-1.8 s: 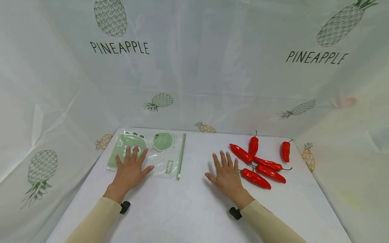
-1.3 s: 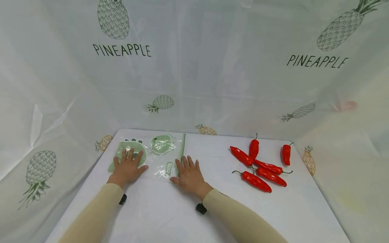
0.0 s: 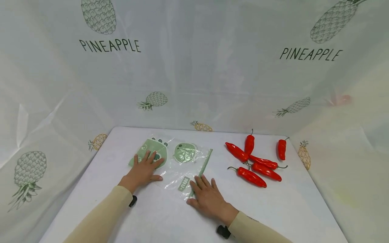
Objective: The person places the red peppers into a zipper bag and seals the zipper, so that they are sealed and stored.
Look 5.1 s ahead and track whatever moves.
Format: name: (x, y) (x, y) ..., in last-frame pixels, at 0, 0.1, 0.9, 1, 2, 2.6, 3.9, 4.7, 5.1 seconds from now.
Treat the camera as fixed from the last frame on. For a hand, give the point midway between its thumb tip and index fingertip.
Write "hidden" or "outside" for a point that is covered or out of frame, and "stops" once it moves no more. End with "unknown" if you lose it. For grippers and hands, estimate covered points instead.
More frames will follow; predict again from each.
red pepper: (252, 177) (252, 177) (252, 177) (252, 177) (252, 177) (250, 177) (248, 173) (234, 170) (225, 168)
left hand: (162, 171) (162, 170) (192, 163) (198, 164) (203, 166) (196, 161) (197, 162) (199, 161) (201, 161)
right hand: (189, 194) (191, 192) (209, 183) (214, 184) (246, 175) (247, 176) (248, 169) (236, 165) (227, 163)

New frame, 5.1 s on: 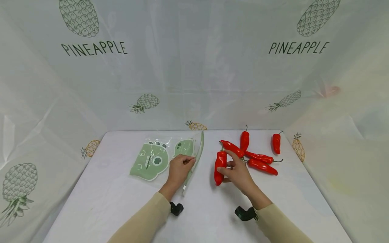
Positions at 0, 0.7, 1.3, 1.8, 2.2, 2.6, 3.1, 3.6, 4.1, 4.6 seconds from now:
clear zipper bag with green dinosaur print: (168, 162) (174, 163) (172, 163) (174, 163) (178, 163) (179, 163) (180, 163) (174, 163) stops
red pepper: (220, 167) (202, 166) (206, 172) (207, 172) (211, 167) (209, 165) (206, 165) (199, 161) (199, 166) (196, 167)
left hand: (196, 161) (199, 163) (196, 160) (199, 165) (202, 166) (203, 168) (202, 165) (198, 162) (192, 158) (195, 160)
right hand: (222, 161) (204, 159) (206, 165) (207, 165) (211, 161) (211, 158) (208, 158) (198, 156) (199, 161) (196, 160)

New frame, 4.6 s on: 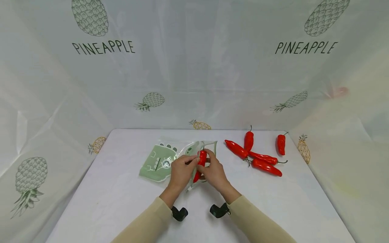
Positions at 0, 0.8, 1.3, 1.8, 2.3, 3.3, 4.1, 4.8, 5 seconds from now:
red pepper: (267, 168) (267, 168) (267, 168) (267, 168) (267, 168) (266, 167) (260, 172) (246, 174) (243, 171)
right hand: (200, 159) (200, 159) (202, 161) (209, 163) (235, 159) (267, 160) (262, 168) (246, 168) (244, 164)

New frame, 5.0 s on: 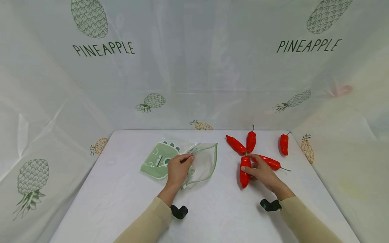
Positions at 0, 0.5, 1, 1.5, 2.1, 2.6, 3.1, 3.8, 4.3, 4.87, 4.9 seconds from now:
red pepper: (245, 172) (236, 169) (229, 166) (217, 167) (206, 171) (203, 165) (203, 161) (201, 163) (201, 165) (196, 166) (196, 166)
right hand: (246, 165) (240, 160) (233, 157) (221, 158) (209, 161) (208, 155) (209, 152) (202, 155) (204, 158) stops

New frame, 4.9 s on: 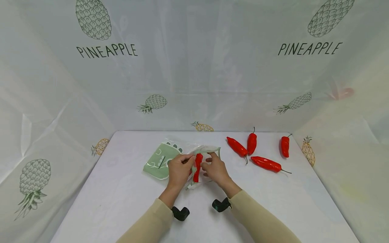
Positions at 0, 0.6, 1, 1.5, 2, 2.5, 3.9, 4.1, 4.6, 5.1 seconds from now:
red pepper: (267, 164) (267, 164) (267, 164) (267, 164) (267, 164) (267, 164) (265, 164) (265, 161) (257, 157) (247, 157)
right hand: (205, 159) (204, 160) (209, 160) (227, 154) (247, 150) (261, 151) (270, 163) (270, 161) (263, 154) (252, 154)

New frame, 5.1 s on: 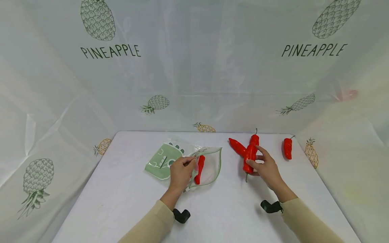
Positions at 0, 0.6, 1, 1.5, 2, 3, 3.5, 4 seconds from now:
red pepper: (250, 159) (236, 161) (225, 167) (214, 171) (210, 169) (209, 164) (208, 166) (206, 167)
right hand: (254, 155) (240, 158) (227, 164) (215, 168) (212, 165) stops

